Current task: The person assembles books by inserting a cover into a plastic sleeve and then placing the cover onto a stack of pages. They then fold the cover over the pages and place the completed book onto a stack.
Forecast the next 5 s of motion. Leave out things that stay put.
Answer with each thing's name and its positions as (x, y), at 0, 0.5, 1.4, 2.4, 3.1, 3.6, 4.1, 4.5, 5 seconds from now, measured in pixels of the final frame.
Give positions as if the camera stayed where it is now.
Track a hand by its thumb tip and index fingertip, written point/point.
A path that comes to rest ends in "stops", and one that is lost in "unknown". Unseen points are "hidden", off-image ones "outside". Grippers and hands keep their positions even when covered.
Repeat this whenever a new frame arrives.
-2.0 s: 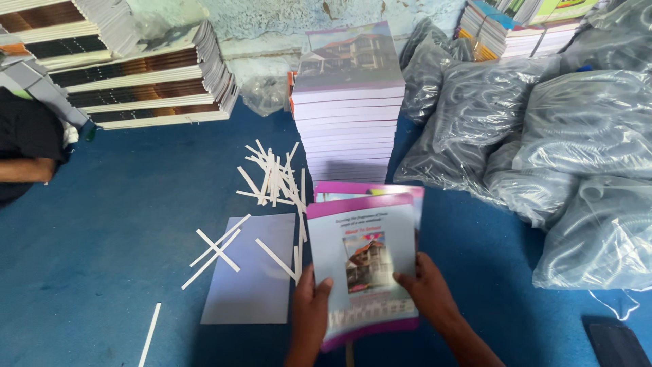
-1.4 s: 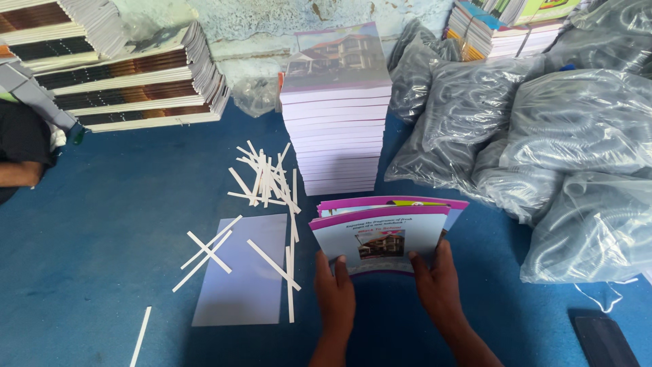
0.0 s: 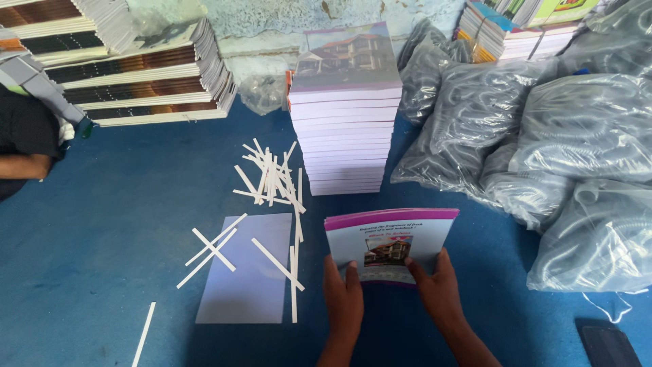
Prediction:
stack of blue and magenta printed covers: (389, 247) (387, 249) (395, 263) (400, 266) (398, 265) (388, 260) (376, 276) (396, 270) (432, 253)
left hand: (352, 261)/(343, 254) (353, 262)/(335, 251) (361, 287)/(348, 288) (350, 275)/(350, 274) (341, 277)/(347, 276) (342, 265)/(340, 261) (323, 251)/(320, 246) (320, 283)/(303, 266) (327, 301)/(325, 291)
right hand: (407, 261)/(419, 249) (405, 263)/(420, 251) (411, 257)/(399, 251) (455, 254)/(460, 231) (451, 257)/(444, 253) (439, 264)/(436, 257) (431, 279)/(422, 275) (447, 289)/(440, 282) (455, 289)/(454, 284)

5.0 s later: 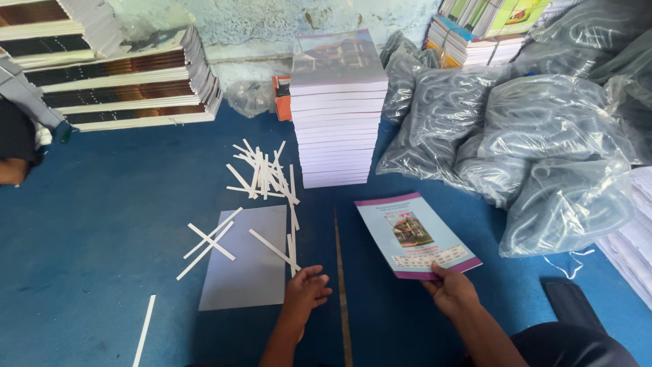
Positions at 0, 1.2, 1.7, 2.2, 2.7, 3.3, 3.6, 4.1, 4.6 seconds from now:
stack of blue and magenta printed covers: (415, 236) (403, 247) stops
white paper strip: (144, 332) (144, 332) (144, 332) (144, 332) (145, 317) (151, 295) (168, 278) (182, 263) (192, 233)
left hand: (325, 276)/(322, 271) (313, 278)/(312, 271) (260, 280)/(257, 278) (159, 319)/(140, 310) (149, 335)/(130, 337) (153, 307)/(146, 311) (170, 289)/(163, 290) (199, 268)/(192, 269) (215, 243)/(200, 247)
right hand: (436, 265)/(435, 262) (390, 280)/(389, 289) (373, 295)/(374, 298) (368, 295)/(370, 296) (367, 294)/(369, 294) (351, 282)/(351, 273) (328, 276)/(330, 259) (294, 282)/(307, 257) (295, 283)/(306, 261)

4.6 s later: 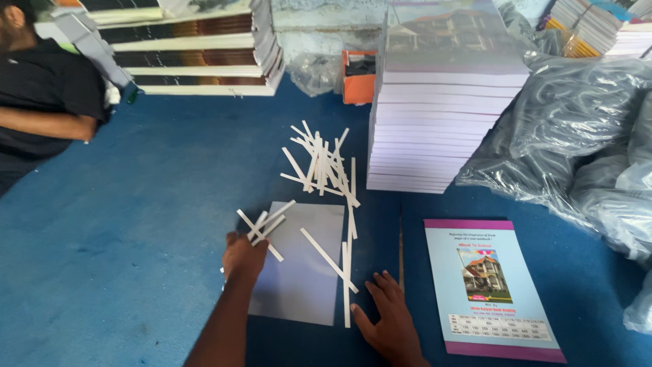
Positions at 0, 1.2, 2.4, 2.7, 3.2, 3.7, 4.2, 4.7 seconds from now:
white paper strip: (248, 236) (253, 225) (307, 272) (308, 273) (308, 275) (308, 276) (308, 275) (321, 255)
white paper strip: (273, 217) (250, 223) (306, 272) (307, 274) (308, 276) (309, 277) (307, 276) (320, 255)
white paper strip: (260, 236) (253, 223) (306, 272) (307, 274) (308, 275) (309, 277) (308, 276) (320, 255)
white paper strip: (257, 242) (249, 245) (306, 272) (307, 274) (308, 275) (309, 277) (308, 276) (320, 255)
white paper strip: (329, 260) (329, 260) (329, 260) (329, 260) (351, 241) (367, 227) (376, 219) (334, 274)
white paper strip: (346, 284) (346, 284) (346, 284) (346, 284) (363, 264) (367, 230) (369, 237) (369, 238)
left hand: (267, 241)/(250, 242) (260, 241)/(253, 240) (309, 263)/(319, 267) (309, 262)/(321, 270) (309, 264)/(321, 272) (310, 265)/(322, 273) (310, 265)/(321, 270) (319, 248)/(333, 251)
right hand: (355, 309)/(368, 283) (356, 312)/(369, 287) (354, 310)/(372, 284) (345, 296)/(369, 270) (358, 264)/(370, 270) (367, 236)/(380, 245) (375, 228)/(394, 225) (336, 260)/(335, 270)

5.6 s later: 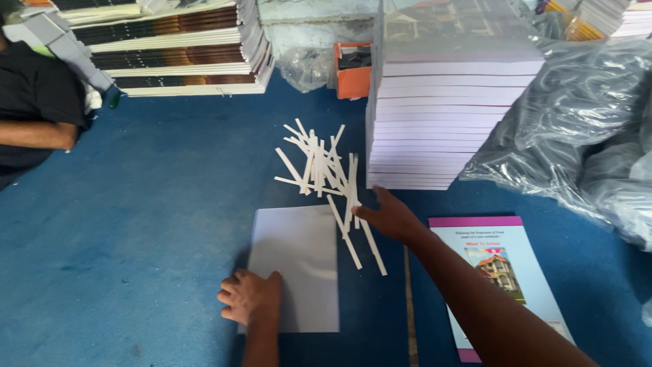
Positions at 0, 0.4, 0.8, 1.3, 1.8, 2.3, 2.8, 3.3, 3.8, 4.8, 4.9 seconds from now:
translucent plastic sheets: (292, 267) (301, 271) (303, 274) (301, 278) (408, 332) (501, 359) (507, 359) (511, 362) (499, 361) stops
left hand: (278, 277)/(241, 279) (284, 281)/(235, 281) (271, 277)/(255, 280) (267, 268)/(272, 264) (376, 305)/(373, 318) (485, 325)/(472, 337) (478, 327)/(477, 333) (472, 314)/(479, 352) (453, 324)/(461, 304) (472, 317)/(473, 331) (463, 313)/(465, 329)
right hand: (354, 209)/(378, 188) (345, 283)/(352, 270) (341, 302)/(347, 277) (348, 309)/(353, 282) (444, 339)/(431, 313) (492, 333)/(467, 316) (489, 337)/(478, 312) (480, 351)/(485, 309) (483, 359)/(487, 308) stops

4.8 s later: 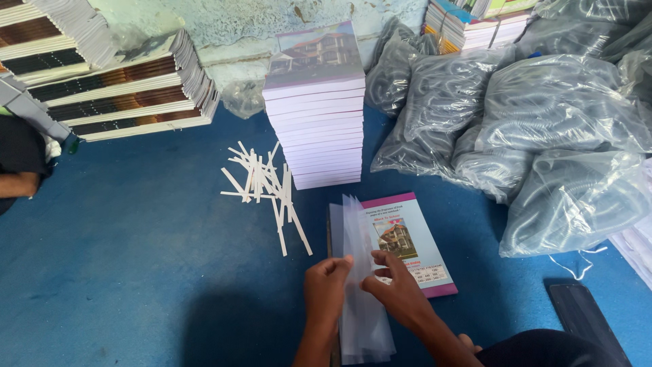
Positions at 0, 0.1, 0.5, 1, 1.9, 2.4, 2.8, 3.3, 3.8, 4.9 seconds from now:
translucent plastic sheets: (358, 279) (358, 279) (353, 283) (356, 284) (351, 286) (347, 284) (348, 272) (354, 249) (353, 253) (354, 238)
left hand: (349, 258)/(355, 270) (345, 257)/(352, 270) (336, 262)/(341, 255) (349, 267)/(347, 273) (354, 260)/(346, 268) (331, 270)/(298, 244) (329, 256)/(332, 234) (315, 260)/(320, 251) (318, 271)/(315, 263) (322, 273)/(324, 265)
right hand: (364, 283)/(376, 255) (363, 284)/(376, 255) (364, 282)/(376, 254) (363, 285)/(377, 255) (357, 287)/(363, 268) (360, 287)/(362, 269) (376, 262)/(375, 255) (381, 258)/(387, 246) (377, 259)/(392, 246) (388, 258)/(389, 258)

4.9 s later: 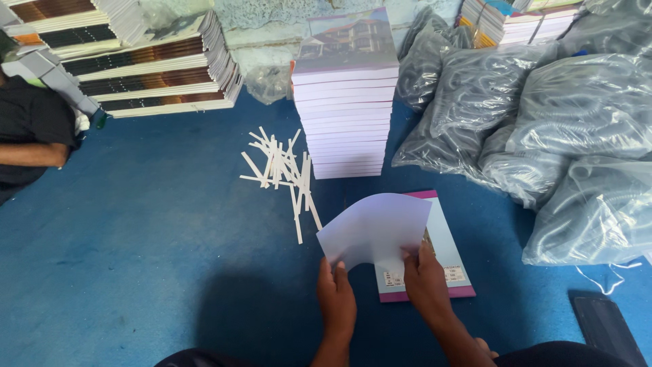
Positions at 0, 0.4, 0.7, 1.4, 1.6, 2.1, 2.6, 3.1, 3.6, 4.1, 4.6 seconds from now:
stack of blue and magenta printed covers: (426, 248) (426, 248) (426, 248) (426, 248) (426, 248) (422, 232) (414, 239) (398, 246) (381, 236) (379, 225) (383, 227)
translucent plastic sheets: (374, 230) (375, 215) (410, 224) (415, 242) (416, 241) (416, 245) (408, 254) (394, 260) (384, 248) (388, 228) (389, 230)
left hand: (340, 263)/(342, 255) (341, 242)/(337, 229) (366, 233)/(365, 218) (383, 248)/(373, 234) (383, 248)/(373, 233) (382, 247)/(371, 244) (374, 247)/(363, 242) (369, 249)/(366, 234) (357, 247)/(353, 229) (355, 239)/(339, 226) (359, 240)/(340, 232)
right hand: (408, 253)/(409, 254) (424, 231)/(425, 226) (449, 223)/(452, 205) (452, 239)/(453, 223) (449, 241)/(456, 228) (445, 247)/(454, 242) (438, 248)/(446, 249) (424, 255)/(430, 256) (412, 241)/(410, 232) (420, 236)/(423, 229) (419, 238)/(422, 233)

